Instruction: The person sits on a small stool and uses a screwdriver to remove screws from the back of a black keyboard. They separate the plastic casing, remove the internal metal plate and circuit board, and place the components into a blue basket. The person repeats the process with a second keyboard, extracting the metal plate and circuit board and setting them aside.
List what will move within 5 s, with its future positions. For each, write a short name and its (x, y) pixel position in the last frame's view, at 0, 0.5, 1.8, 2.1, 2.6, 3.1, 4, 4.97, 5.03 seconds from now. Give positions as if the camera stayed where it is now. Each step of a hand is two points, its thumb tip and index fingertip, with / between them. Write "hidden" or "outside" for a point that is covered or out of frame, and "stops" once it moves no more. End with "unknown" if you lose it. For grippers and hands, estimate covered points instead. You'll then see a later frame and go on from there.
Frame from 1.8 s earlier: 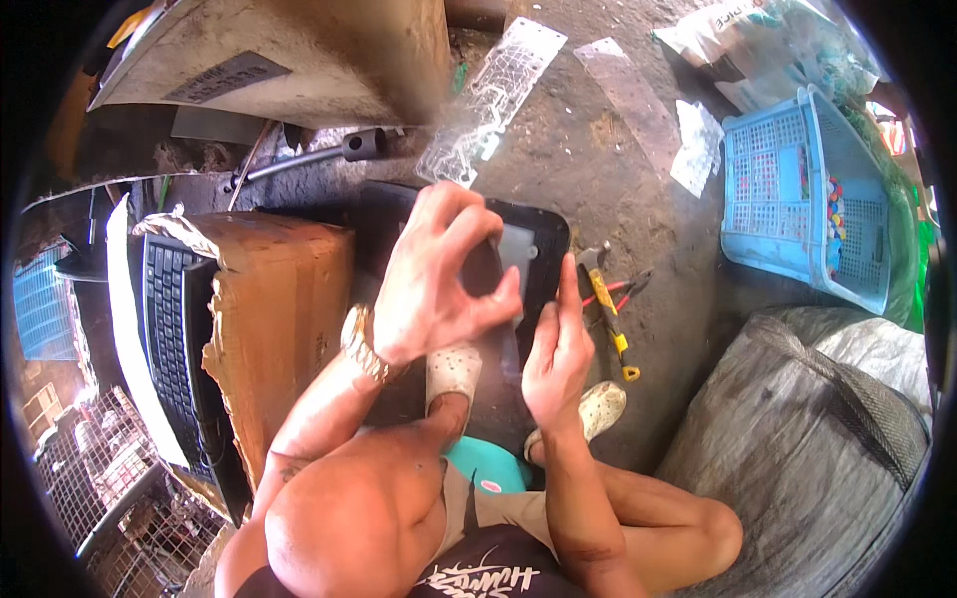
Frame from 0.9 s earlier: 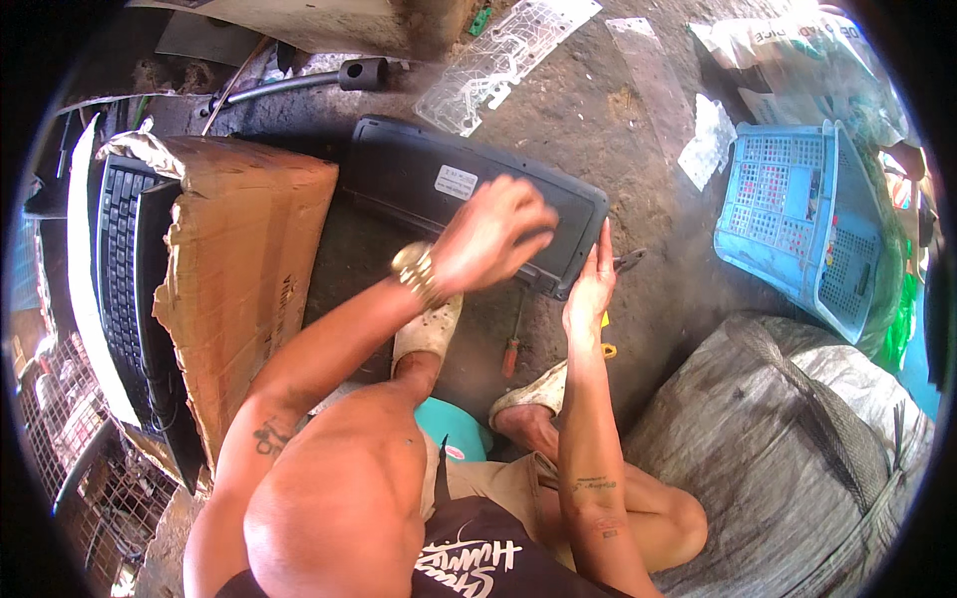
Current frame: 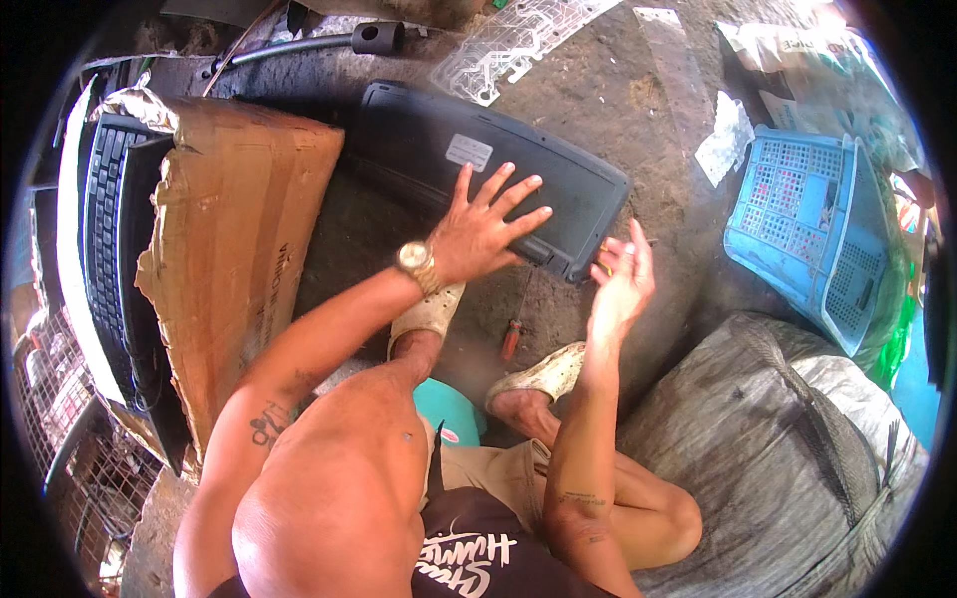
black keyboard back casing with metal plate and circuit board: (486, 176) (482, 168) (484, 163) (482, 164) (483, 162) (487, 130) stops
red-handled screwdriver: (514, 329) (514, 329) (514, 329) (514, 329) (532, 319) (570, 233) (556, 188) (553, 194) hidden
left hand: (511, 260)/(544, 212) (498, 229)/(523, 203) (494, 227)/(516, 184) (486, 212)/(498, 175) (484, 200)/(482, 205) (507, 204)/(516, 173) (507, 208)/(518, 176) (537, 190)/(547, 185) (538, 192)/(547, 187)
right hand: (630, 244)/(637, 223) (566, 255)/(581, 238) (570, 244)/(578, 256) (562, 267)/(570, 290) (540, 309)/(537, 306) (574, 248)/(578, 226) (560, 190)/(564, 205) (553, 208)/(571, 201) (557, 224)/(565, 198)

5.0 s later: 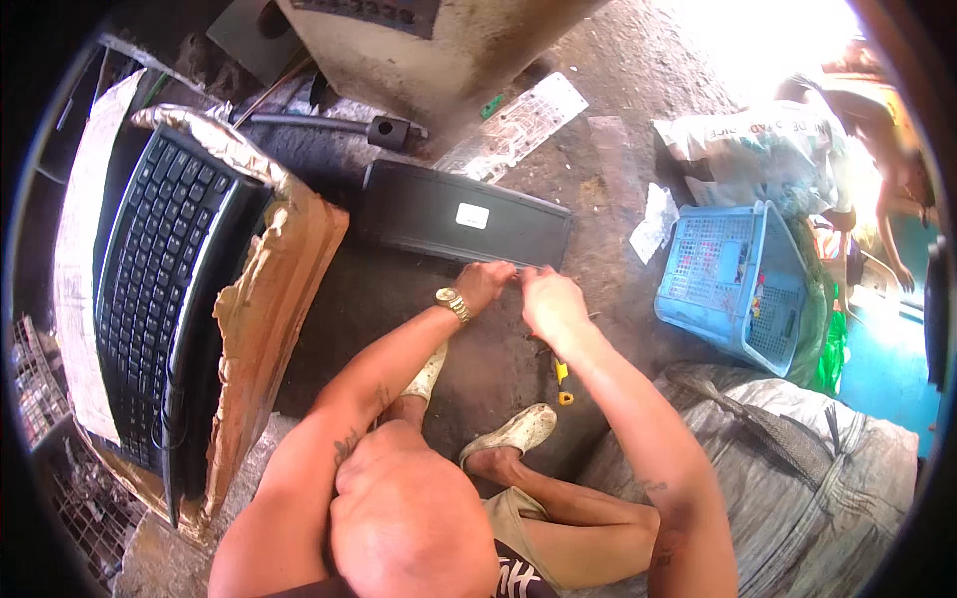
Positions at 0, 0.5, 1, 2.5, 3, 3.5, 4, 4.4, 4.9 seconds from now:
black keyboard back casing with metal plate and circuit board: (467, 218) (467, 215) (469, 215) (467, 215) (466, 220) (486, 289) (467, 306) (472, 309) (464, 313)
red-handled screwdriver: hidden hidden hidden hidden (515, 317) (495, 373) (500, 387) stops
left hand: (504, 275)/(511, 271) (500, 272)/(505, 267) (508, 275)/(511, 268) (503, 283)/(504, 269) (463, 196)/(471, 173) (467, 329)/(465, 302) (442, 310)/(461, 299) (463, 315)/(477, 308) (524, 294)/(521, 265)
right hand: (525, 301)/(530, 280) (532, 293)/(534, 277) (530, 285)/(537, 279) (512, 277)/(522, 254) (500, 343)/(507, 339) (488, 396)/(499, 393) (524, 362)/(534, 360) (534, 340)/(540, 340) (491, 407)/(500, 398)

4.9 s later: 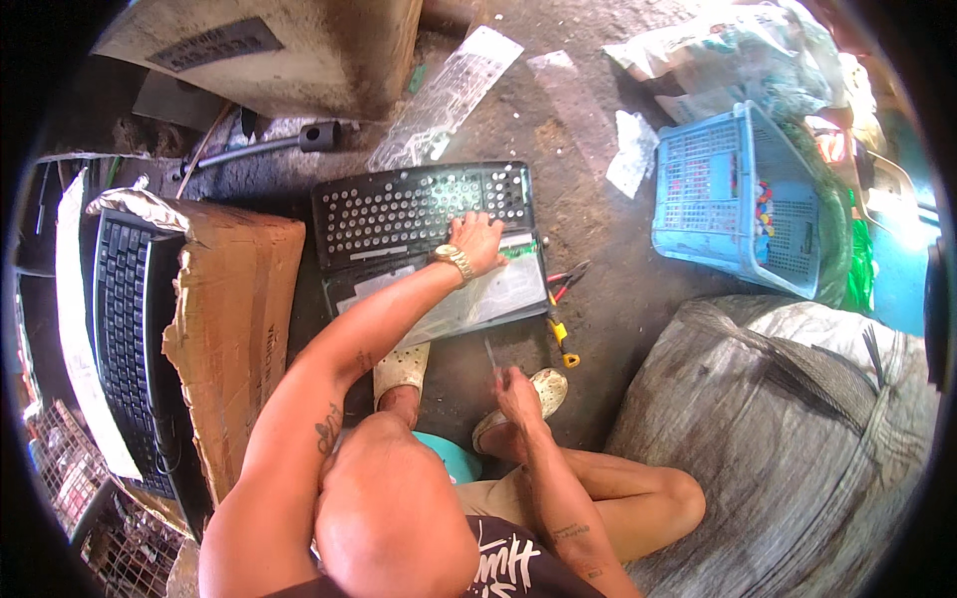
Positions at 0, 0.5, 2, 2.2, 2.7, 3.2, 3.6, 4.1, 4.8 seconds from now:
black keyboard back casing with metal plate and circuit board: (446, 296) (440, 335) (367, 330) (359, 329) (367, 282) (354, 293) (333, 238) (436, 178) (453, 218)
black keyboard top half with keys: (422, 209) (422, 209) (436, 235) (494, 217) (810, 245) (848, 309) (839, 294) (857, 298) (864, 294)
red-handled screwdriver: (495, 368) hidden (441, 402) stops
left hand: (503, 263)/(494, 233) (486, 326)/(482, 300) (339, 321)/(323, 305) (332, 325)/(321, 304) (328, 274)/(322, 260) (316, 286)/(310, 267) (266, 232)/(255, 213) (399, 160)/(383, 137) (431, 213)/(382, 192)
right hand: (497, 386)/(505, 375) (510, 403)/(511, 390) (519, 259)/(514, 248) (575, 263)/(568, 254) (749, 301)/(751, 286) (779, 303)/(784, 289) (766, 272)/(769, 262) (778, 270)/(782, 263) (782, 274)/(790, 268)

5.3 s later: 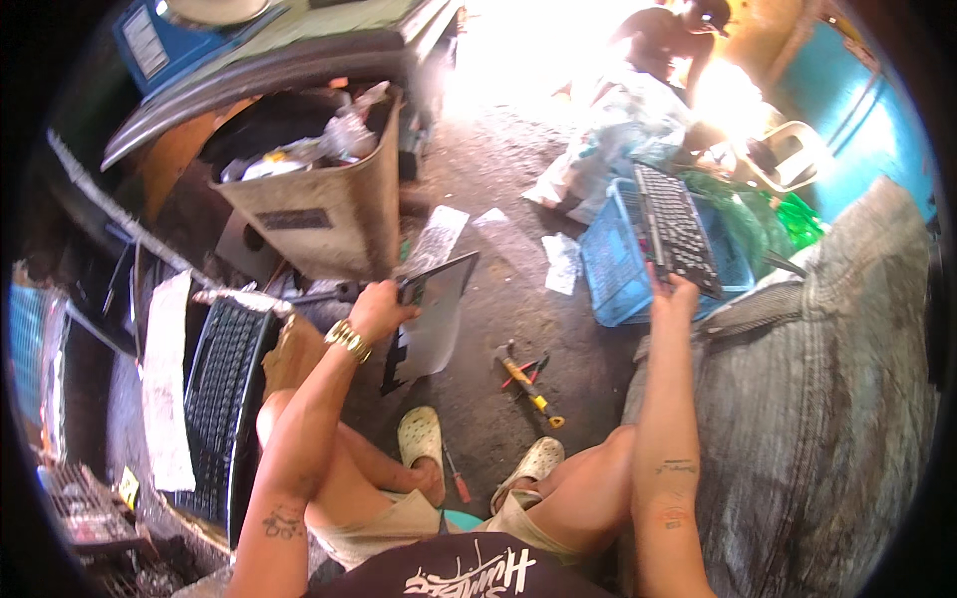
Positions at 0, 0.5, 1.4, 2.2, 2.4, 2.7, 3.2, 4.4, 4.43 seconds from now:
black keyboard back casing with metal plate and circuit board: (431, 318) (428, 317) (428, 318) (422, 301) (413, 288) (408, 285) (409, 290) (441, 329) (441, 329)
red-handled screwdriver: (458, 480) (458, 480) (458, 480) (458, 480) (458, 480) (458, 480) (459, 480) (438, 401) (438, 401)
left hand: (417, 312)/(390, 305) (414, 311)/(387, 301) (410, 310)/(392, 301) (348, 235)/(372, 243) (339, 234)/(366, 239) (344, 234)/(352, 233) (347, 229)/(366, 233) (378, 273)/(407, 268) (377, 274)/(407, 269)
right hand: (670, 274)/(675, 265) (673, 276)/(680, 267) (681, 254)/(674, 251) (482, 456)/(491, 448) (486, 450)/(490, 446) (487, 448)/(491, 447) (452, 486)/(465, 482) (483, 400)/(486, 374) (484, 400)/(486, 374)

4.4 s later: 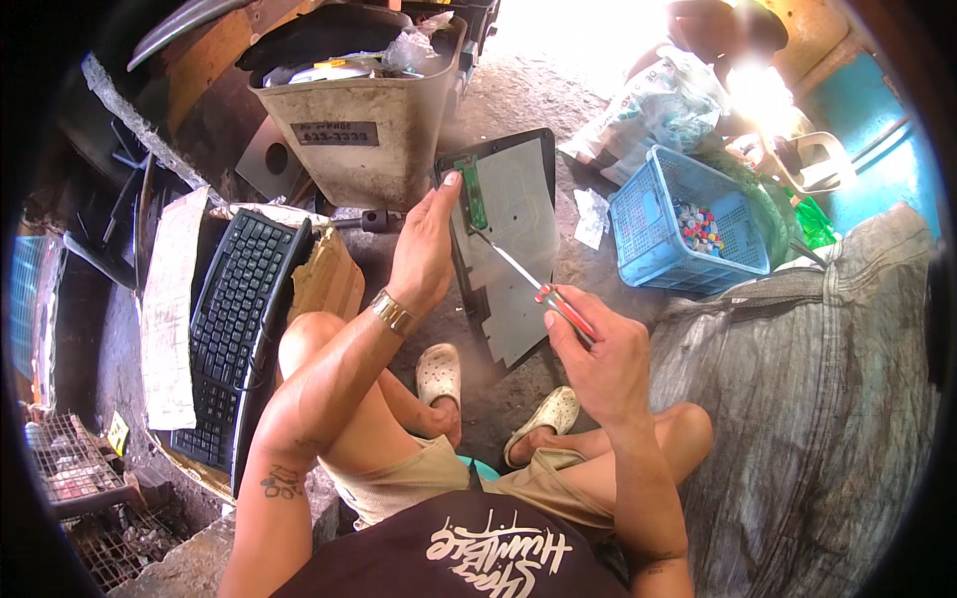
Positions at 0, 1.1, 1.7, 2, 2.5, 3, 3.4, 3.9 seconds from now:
black keyboard back casing with metal plate and circuit board: (505, 244) (506, 243) (505, 235) (507, 229) (511, 236) (517, 268) (513, 268) (508, 263)
red-handled screwdriver: (546, 293) (550, 283) (551, 298) (551, 297) (533, 317) (568, 274) (558, 263) (557, 256)
left hand: (449, 177)/(474, 180) (455, 176)/(474, 182) (467, 182)/(481, 194) (475, 186)/(485, 199) (485, 198)/(484, 205) (471, 189)/(485, 192) (461, 186)/(477, 189) (453, 181)/(473, 183)
right hand: (557, 314)/(559, 288) (562, 301)/(558, 285) (575, 298)/(547, 306) (582, 300)/(544, 309) (547, 321)/(518, 317) (588, 272)/(602, 245) (581, 273)/(597, 243) (586, 266)/(600, 230)

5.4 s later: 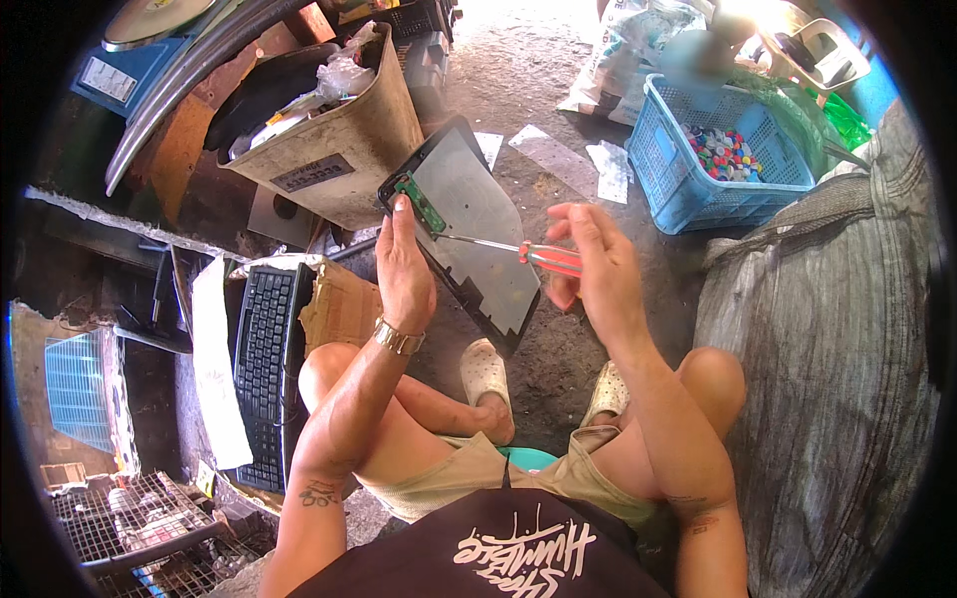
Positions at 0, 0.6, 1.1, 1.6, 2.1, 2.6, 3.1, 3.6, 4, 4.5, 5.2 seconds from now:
black keyboard back casing with metal plate and circuit board: (468, 232) (463, 232) (466, 233) (472, 235) (474, 236) (472, 229) (582, 284) (564, 383) (611, 412) (611, 402) (459, 246)
black keyboard top half with keys: hidden hidden hidden hidden outside outside (549, 63) (456, 256) (179, 346) (269, 509) (269, 509)
red-handled screwdriver: (526, 251) (525, 241) (526, 232) (519, 229) (517, 229) (639, 139) hidden hidden hidden (220, 503) (652, 169)
left hand: (395, 203)/(415, 193) (391, 201)/(416, 192) (388, 202)/(412, 192) (393, 201)/(419, 192) (397, 204)/(422, 195) (397, 205)/(421, 201) (572, 290)/(567, 295) (622, 343)/(615, 326) (641, 382)/(631, 359) (621, 370)/(618, 340) (364, 191)/(408, 191)
right hand: (560, 225)/(550, 220) (549, 237)/(558, 208) (555, 240)/(555, 205) (552, 245)/(547, 222) (548, 242)/(543, 219) (646, 101)/(647, 115) (609, 95)/(605, 97) (772, 233)/(776, 211) (309, 397)/(304, 325) (238, 519)/(226, 484) (676, 193)/(670, 164)

